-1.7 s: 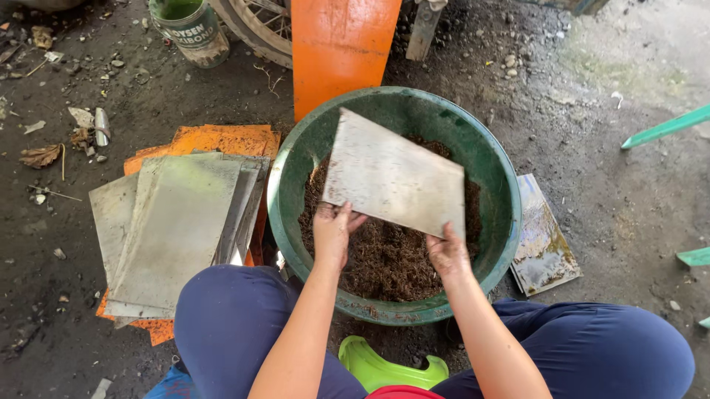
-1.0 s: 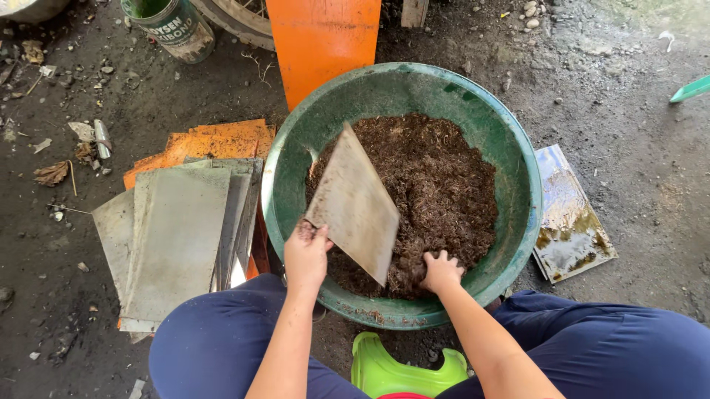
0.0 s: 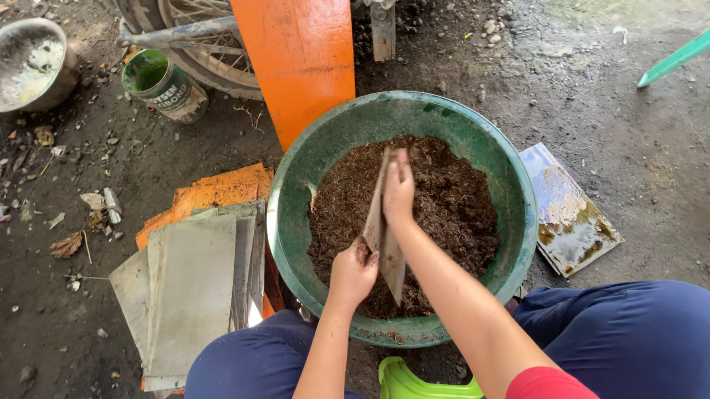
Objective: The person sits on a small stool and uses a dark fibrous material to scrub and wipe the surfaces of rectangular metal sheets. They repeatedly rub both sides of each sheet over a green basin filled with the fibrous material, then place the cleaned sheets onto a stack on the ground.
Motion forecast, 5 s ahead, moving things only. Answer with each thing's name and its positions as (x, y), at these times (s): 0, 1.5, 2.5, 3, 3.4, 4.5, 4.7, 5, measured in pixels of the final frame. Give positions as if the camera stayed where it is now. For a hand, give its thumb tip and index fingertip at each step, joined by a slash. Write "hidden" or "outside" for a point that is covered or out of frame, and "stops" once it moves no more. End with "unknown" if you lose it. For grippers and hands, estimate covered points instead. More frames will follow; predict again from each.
grey rectangular metal sheet: (385, 225) (395, 271) (379, 270) (446, 217) (442, 229) (421, 237) stops
left hand: (375, 252)/(370, 238) (378, 260)/(374, 248) (340, 280)/(335, 272) (377, 250)/(368, 242) (399, 226)/(397, 219) (383, 229)/(376, 222) (374, 230)/(373, 223) (362, 242)/(365, 231)
right hand: (393, 164)/(384, 165) (388, 217)/(387, 214) (458, 193)/(444, 206) (407, 168)/(419, 173) (387, 210)/(393, 204) (435, 160)/(434, 167) (434, 163)/(427, 177) (460, 207)/(463, 210)

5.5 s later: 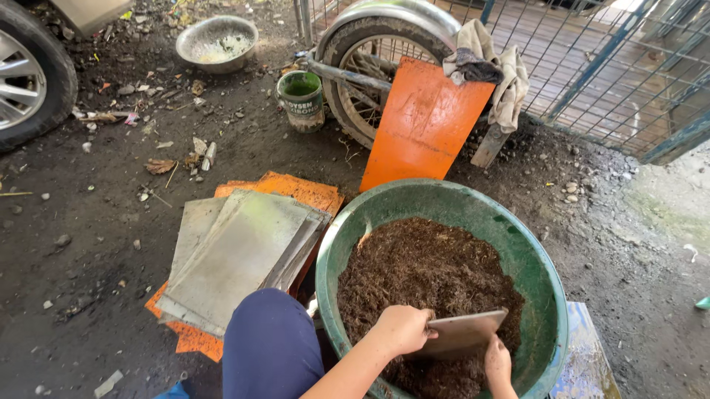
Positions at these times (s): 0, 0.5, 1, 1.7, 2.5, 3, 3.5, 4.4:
grey rectangular metal sheet: (460, 336) (452, 336) (441, 308) (347, 201) (225, 251) (263, 237) stops
oil-stained metal sheet: (581, 357) (581, 357) (581, 357) (581, 357) (581, 357) (581, 357) (581, 357) (590, 371)
left hand: (436, 336)/(428, 319) (439, 335)/(439, 324) (405, 290)/(397, 280) (296, 199)/(284, 186) (190, 270)/(184, 273) (332, 195)/(337, 190) (374, 354)/(366, 335) (359, 357)/(360, 336)
right hand: (495, 322)/(484, 331) (493, 318)/(480, 327) (504, 328)/(491, 325) (445, 342)/(451, 338) (447, 345)/(447, 338) (434, 308)/(444, 288) outside outside

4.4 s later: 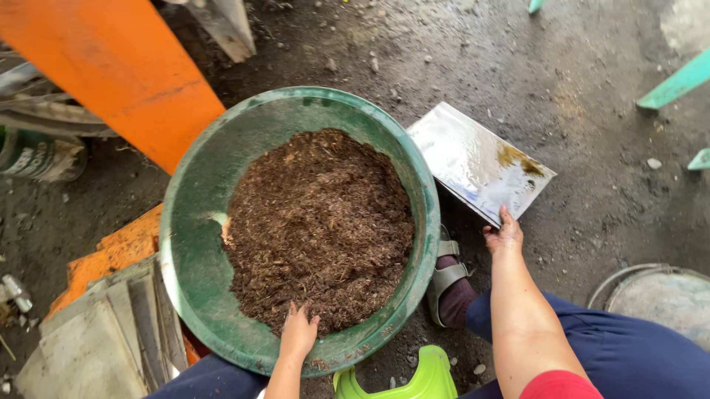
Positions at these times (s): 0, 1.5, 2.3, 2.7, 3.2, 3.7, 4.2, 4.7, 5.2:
oil-stained metal sheet: (479, 163) (315, 190) (313, 197) (312, 199) (304, 198) (294, 193) (235, 202) (269, 262) (310, 261)
handful of dark brown fibre: hidden hidden hidden hidden hidden hidden hidden (355, 248) (276, 264)
left hand: (319, 313)/(308, 295) (290, 277)/(283, 274) (284, 251)/(291, 265) (276, 249)/(277, 260) (256, 241)/(259, 248) (251, 226)/(251, 234) (191, 235)/(186, 238) (246, 285)/(240, 285) (252, 276)/(262, 278)
right hand: (503, 197)/(504, 197) (365, 206)/(369, 200) (366, 297)/(363, 242) (376, 279)/(359, 241) (374, 277)/(355, 238) (373, 274)/(354, 234) (372, 260)/(357, 238) (339, 259)/(340, 238) (259, 285)/(275, 241)

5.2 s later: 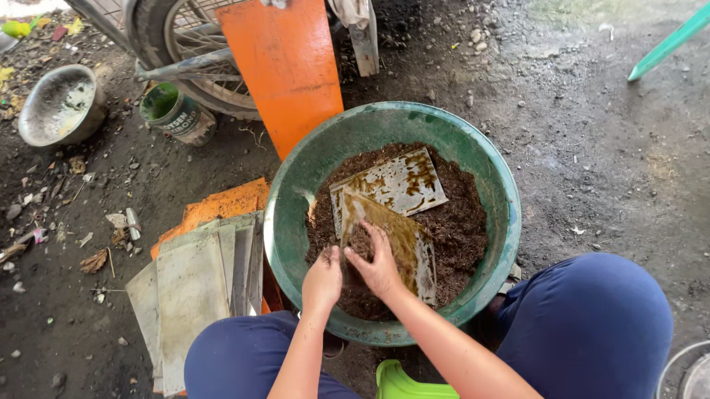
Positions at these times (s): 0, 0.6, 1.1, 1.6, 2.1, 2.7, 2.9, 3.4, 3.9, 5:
oil-stained metal sheet: (388, 246) (380, 251) (388, 247) (382, 249) (377, 249) (378, 257) (375, 253) (387, 253) (378, 254) (384, 249)
handful of dark brown fibre: (361, 239) (432, 265) (372, 233) (372, 260) (412, 271) (389, 223) (430, 253) (370, 213) (425, 260) hidden
left hand: (335, 247)/(337, 254) (331, 246)/(329, 248) (346, 242)/(345, 228) (338, 242)/(337, 242) (334, 239)/(332, 239) (339, 248)/(336, 233) (333, 252)/(329, 238) (340, 250)/(337, 234) (326, 253)/(323, 239) (314, 247)/(329, 240)
right hand: (344, 252)/(362, 221) (424, 260)/(430, 259) (377, 233)/(389, 215) (368, 253)/(375, 246) (406, 263)/(411, 264) (382, 218)/(390, 202) (423, 232)/(454, 237) (363, 205)/(374, 191) (420, 258)/(429, 249) (337, 240)/(334, 216)

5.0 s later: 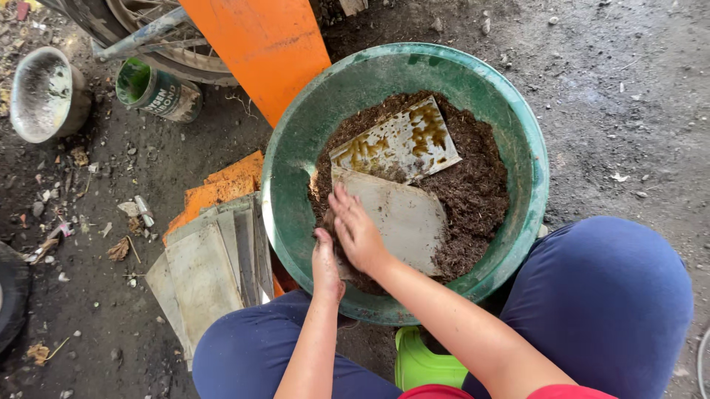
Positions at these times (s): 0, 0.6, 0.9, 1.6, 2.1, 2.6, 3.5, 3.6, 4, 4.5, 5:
oil-stained metal sheet: (390, 225) (376, 221) (373, 232) (368, 236) (365, 233) (370, 229) (386, 245) (372, 242) (354, 240) (376, 206) (378, 230)
handful of dark brown fibre: hidden hidden hidden hidden hidden (433, 246) (372, 178) (389, 184) (393, 205) (364, 182) hidden
left hand: (316, 228)/(334, 215) (333, 223)/(326, 209) (325, 241)/(317, 230) (331, 247)/(323, 239) (330, 246)/(326, 238) (339, 246)/(330, 236) (360, 267)/(351, 246) (351, 268)/(343, 249) (334, 261)/(322, 248) (317, 241)/(305, 232) (333, 259)/(325, 253)
right hand: (338, 220)/(332, 194) (424, 223)/(442, 203) (444, 230)/(457, 197) (446, 276)/(454, 231) (448, 273)/(456, 232) (428, 255)/(430, 227) (363, 183)/(363, 161) (378, 181)/(378, 163) (386, 198)/(387, 188) (351, 185)/(359, 158) (437, 178)/(437, 168)

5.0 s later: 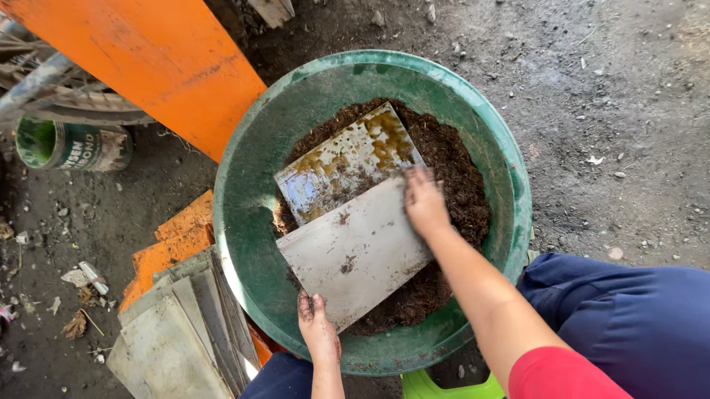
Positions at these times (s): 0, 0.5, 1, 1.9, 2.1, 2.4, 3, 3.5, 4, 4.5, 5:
oil-stained metal sheet: (357, 250) (362, 246) (357, 237) (338, 232) (315, 237) (330, 236) (336, 232) (365, 234) (362, 240) (352, 246) (350, 234)
handful of dark brown fibre: hidden hidden hidden hidden hidden hidden hidden (360, 256) (378, 221) (380, 200) (367, 255)
left hand: (315, 295)/(306, 286) (314, 293)/(304, 287) (313, 281)/(303, 274) (288, 267)/(277, 254) (272, 281)/(260, 268) (288, 276)/(276, 263) (295, 267)/(286, 253) (324, 266)/(313, 250) (323, 275)/(313, 259) (318, 283)/(307, 266) (303, 285)/(296, 270)
right hand: (408, 186)/(407, 173) (336, 210)/(327, 195) (431, 211)/(433, 197) (430, 239)/(440, 217) (408, 290)/(413, 272) (371, 275)/(367, 249) (405, 302)/(406, 278) (354, 257)/(349, 229) (376, 212)/(375, 190) (373, 188)/(364, 186) (366, 261)/(358, 251)

